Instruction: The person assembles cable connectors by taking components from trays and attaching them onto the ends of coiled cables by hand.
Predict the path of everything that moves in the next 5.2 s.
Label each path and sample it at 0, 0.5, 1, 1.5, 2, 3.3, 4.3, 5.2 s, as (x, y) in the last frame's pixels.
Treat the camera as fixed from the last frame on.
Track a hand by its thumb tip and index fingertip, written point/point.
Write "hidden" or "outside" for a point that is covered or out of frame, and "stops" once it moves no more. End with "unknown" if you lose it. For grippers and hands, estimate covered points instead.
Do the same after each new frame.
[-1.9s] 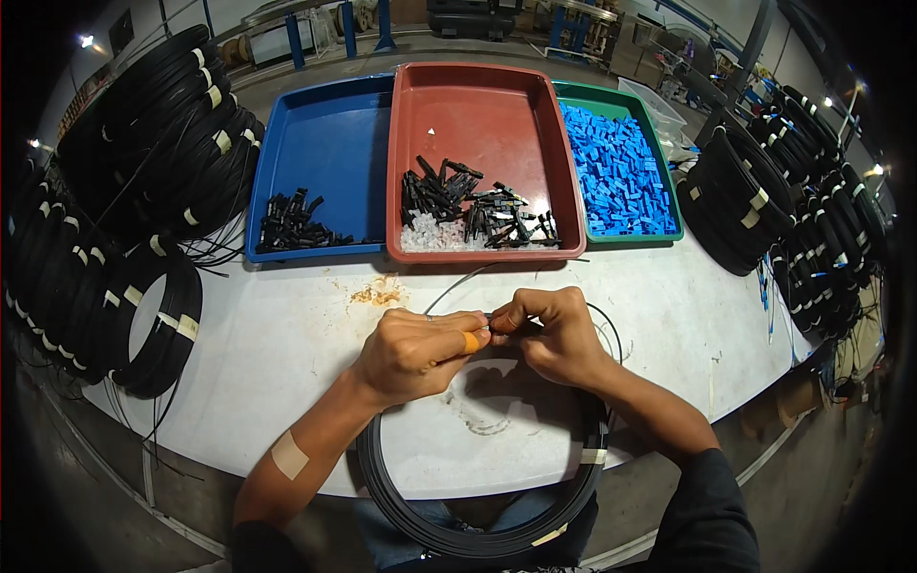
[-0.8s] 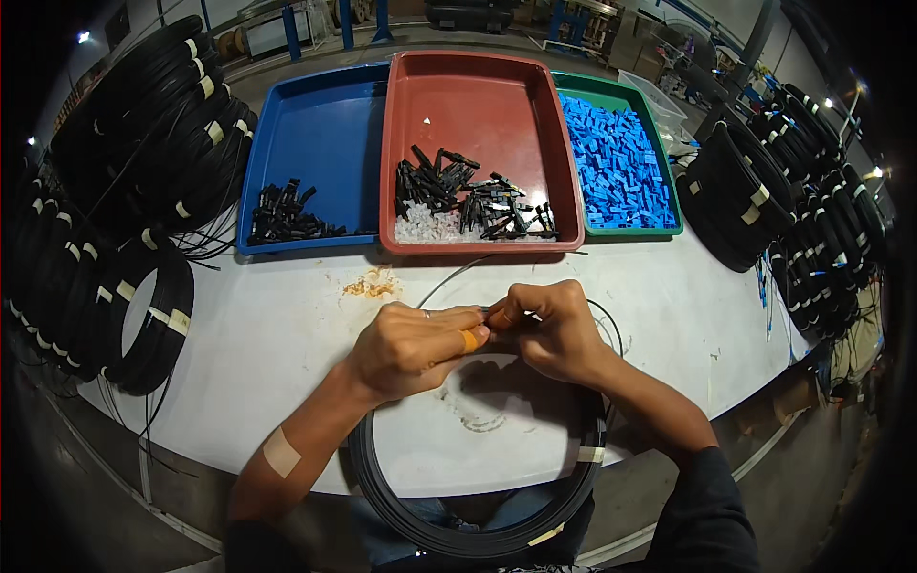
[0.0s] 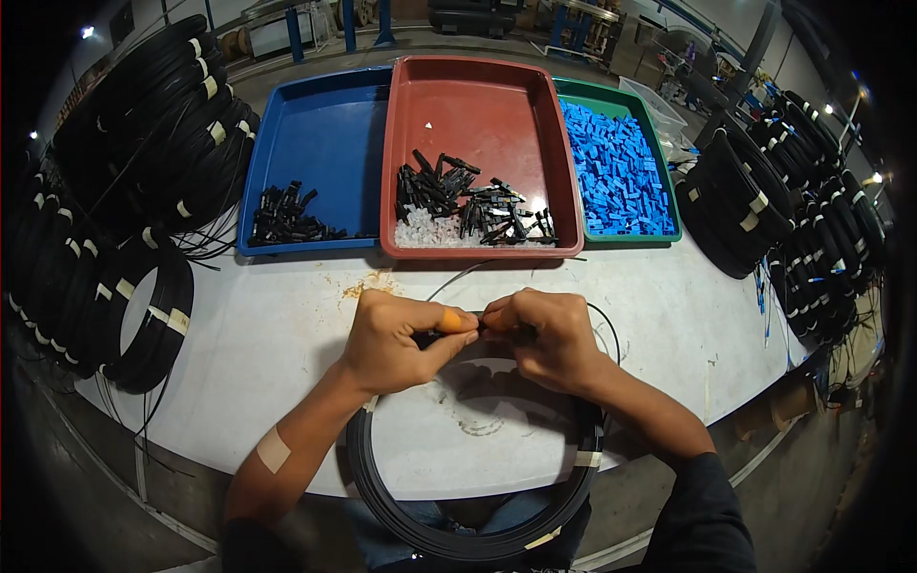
left hand: (467, 333)/(467, 321) (469, 334)/(466, 328) (471, 332)/(471, 328) (460, 326)/(463, 315) (462, 332)/(464, 331) (464, 324)/(464, 320) (464, 338)/(469, 341) (470, 326)/(467, 322)
right hand: (505, 342)/(494, 323) (507, 345)/(489, 321) (496, 338)/(498, 326) (501, 334)/(487, 318) (501, 338)/(492, 325) (493, 326)/(496, 320) (495, 328)/(499, 325) (502, 322)/(494, 323)

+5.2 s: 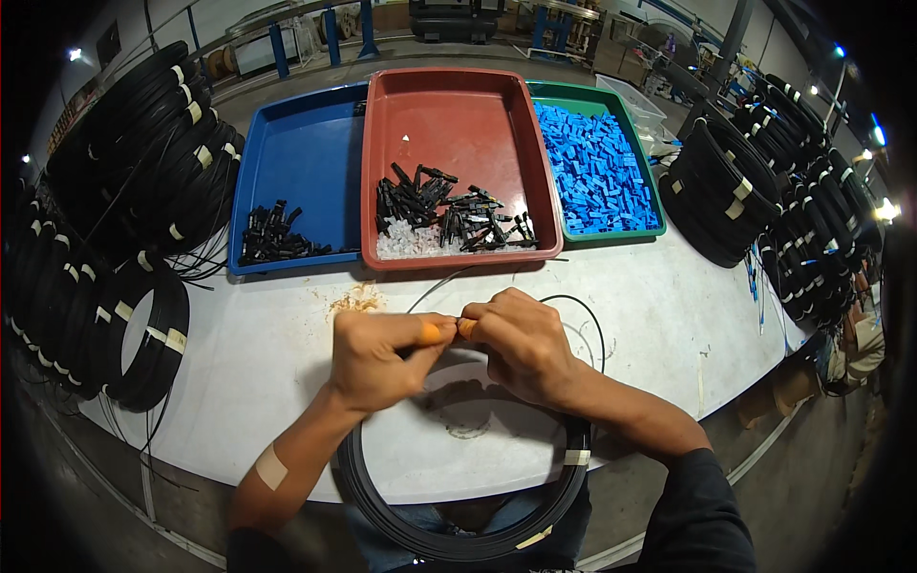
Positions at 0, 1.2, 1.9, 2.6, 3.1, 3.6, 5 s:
coiled black cable with tape bands: (464, 447) (466, 447) (465, 434) (461, 528) (494, 511) (493, 462) (474, 454)
left hand: (449, 332)/(447, 329) (455, 333)/(420, 236) (367, 520)/(316, 473) outside outside (492, 527)/(559, 549) (276, 288)/(287, 280)
right hand: (482, 327)/(473, 329) (483, 316)/(483, 279) (471, 359)/(459, 302) (501, 396)/(516, 267) (560, 402)/(550, 347) (671, 363)/(663, 318) (416, 370)/(410, 362)

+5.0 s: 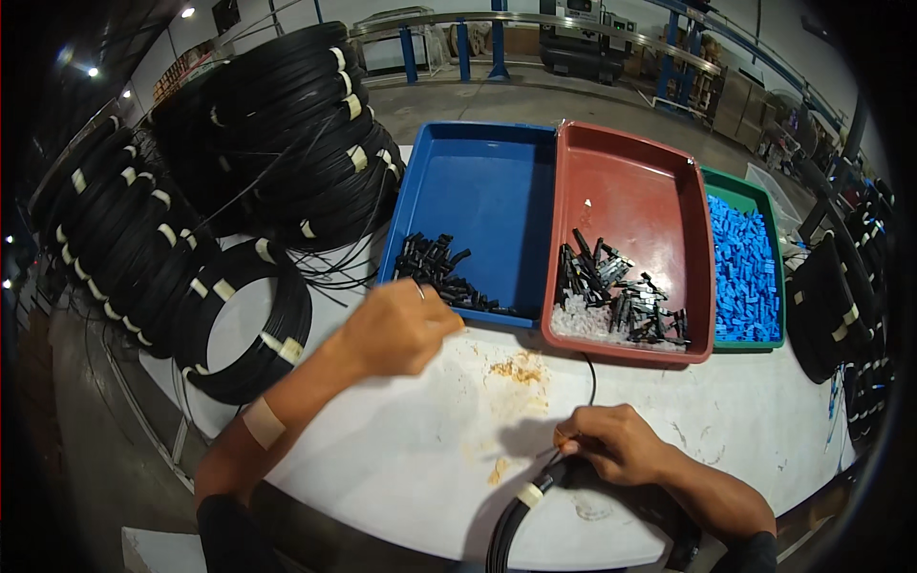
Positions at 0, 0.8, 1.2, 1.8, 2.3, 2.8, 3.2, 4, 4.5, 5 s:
short black connector boot: hidden hidden hidden hidden hidden hidden (502, 274) (610, 393) (617, 413) (631, 429)
left hand: (433, 333)/(449, 329) (425, 264)/(420, 256) (516, 390)/(529, 382) (416, 317)/(433, 311) (451, 277)/(456, 267) (450, 285)/(452, 269) (513, 287)/(513, 272) (610, 409)/(612, 388) (611, 427)/(618, 406) (619, 442)/(630, 421)
right hand: (564, 449)/(560, 440) (561, 451)/(563, 440) (568, 421)/(556, 403) (558, 431)/(558, 423) (563, 449)/(564, 438) (561, 450)/(563, 437) (571, 422)/(568, 412) (663, 404)/(666, 401) (658, 422)/(662, 422) (648, 432)/(656, 428)

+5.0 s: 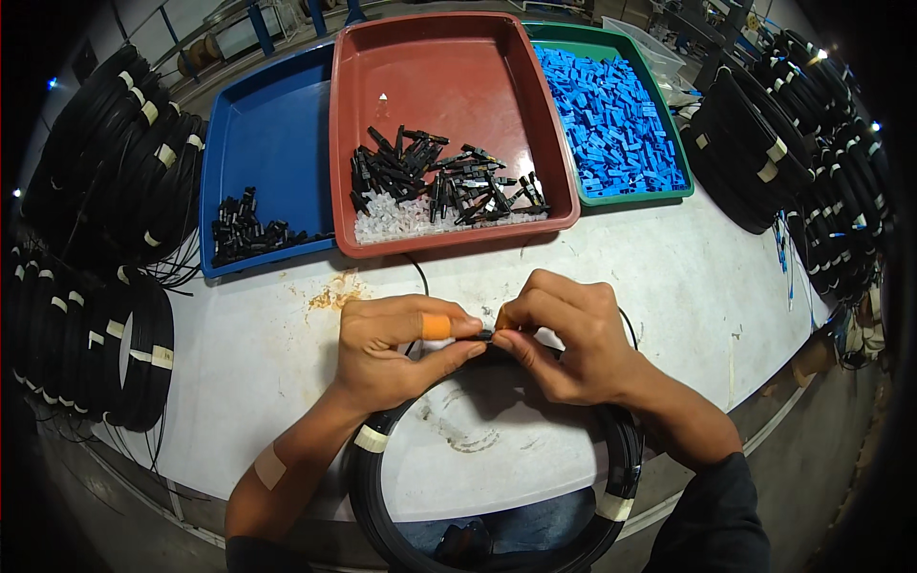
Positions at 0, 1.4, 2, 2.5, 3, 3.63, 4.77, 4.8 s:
long black connector body: hidden hidden hidden hidden (405, 224) (446, 314) stops
left hand: (474, 354)/(474, 325) (445, 336)/(409, 300) (401, 228)/(412, 219) (473, 212)/(481, 191) (413, 219)/(404, 210) (449, 324)/(450, 277) (442, 331)/(454, 303) (442, 330)/(456, 303)
right hand: (508, 333)/(518, 326) (479, 341)/(470, 330) (476, 347)/(472, 336) (478, 357)/(469, 341) (484, 312)/(481, 297) (477, 330)/(468, 319) (484, 331)/(477, 318) (484, 330)/(477, 317)

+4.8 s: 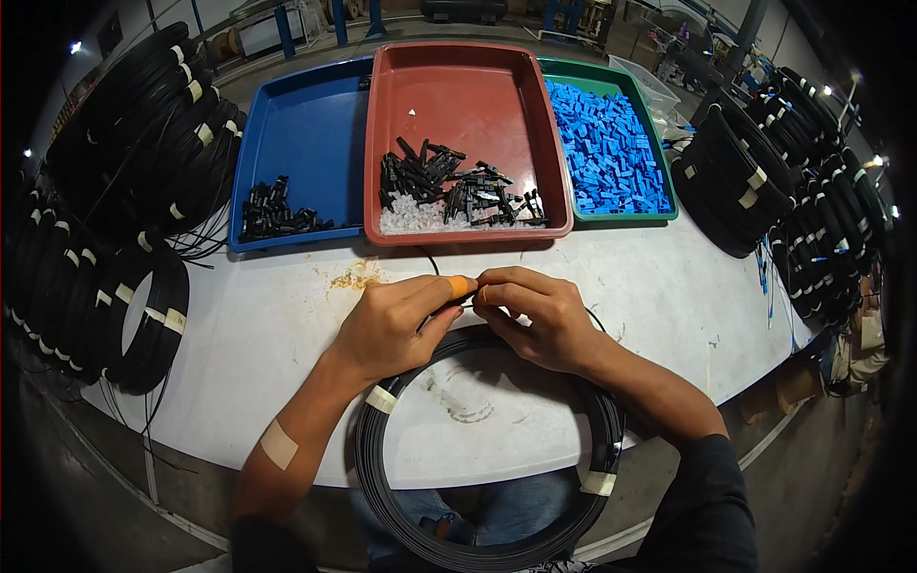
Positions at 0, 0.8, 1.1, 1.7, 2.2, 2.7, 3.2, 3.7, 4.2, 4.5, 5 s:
long black connector body: (460, 299) (447, 293) (451, 301) (459, 311) (452, 311) (452, 311) (449, 311) (435, 307) (458, 329) (460, 333) (474, 321)
left hand: (451, 311)/(465, 287) (442, 305)/(438, 263) (443, 308)/(442, 268) (451, 317)/(459, 278) (454, 318)/(448, 268) (458, 323)/(443, 255) (467, 318)/(452, 268) (450, 315)/(426, 291) (472, 336)/(447, 305) (476, 340)/(464, 309) (470, 330)/(463, 315)
right hand: (487, 315)/(482, 301) (495, 322)/(486, 308) (493, 311)/(492, 302) (496, 316)/(491, 308) (495, 316)/(488, 307) (490, 316)/(487, 308) (492, 317)/(491, 308) (498, 313)/(503, 296) (512, 342)/(499, 327) (507, 345)/(503, 330) (491, 324)/(492, 305)

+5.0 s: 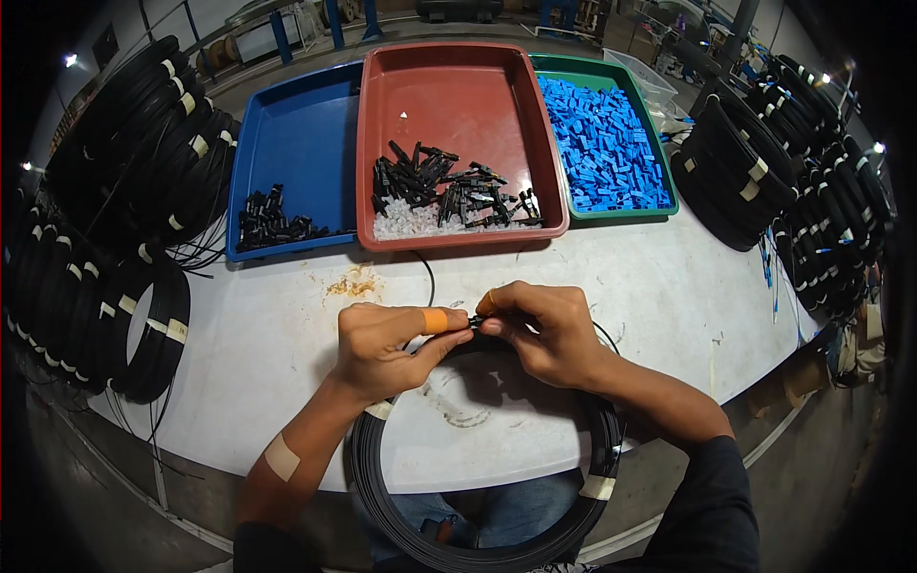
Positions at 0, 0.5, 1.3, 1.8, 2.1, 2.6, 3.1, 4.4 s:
left hand: (464, 334)/(456, 320) (468, 339)/(464, 325) (466, 341)/(464, 325) (465, 340)/(465, 320) (467, 342)/(468, 324) (465, 342)/(467, 326) (463, 337)/(465, 323) (442, 331)/(442, 291)
right hand: (485, 328)/(485, 309) (498, 332)/(489, 314) (490, 335)/(489, 319) (489, 335)/(491, 318) (493, 336)/(491, 320) (493, 332)/(494, 319) (493, 332)/(491, 316) (506, 327)/(462, 316)

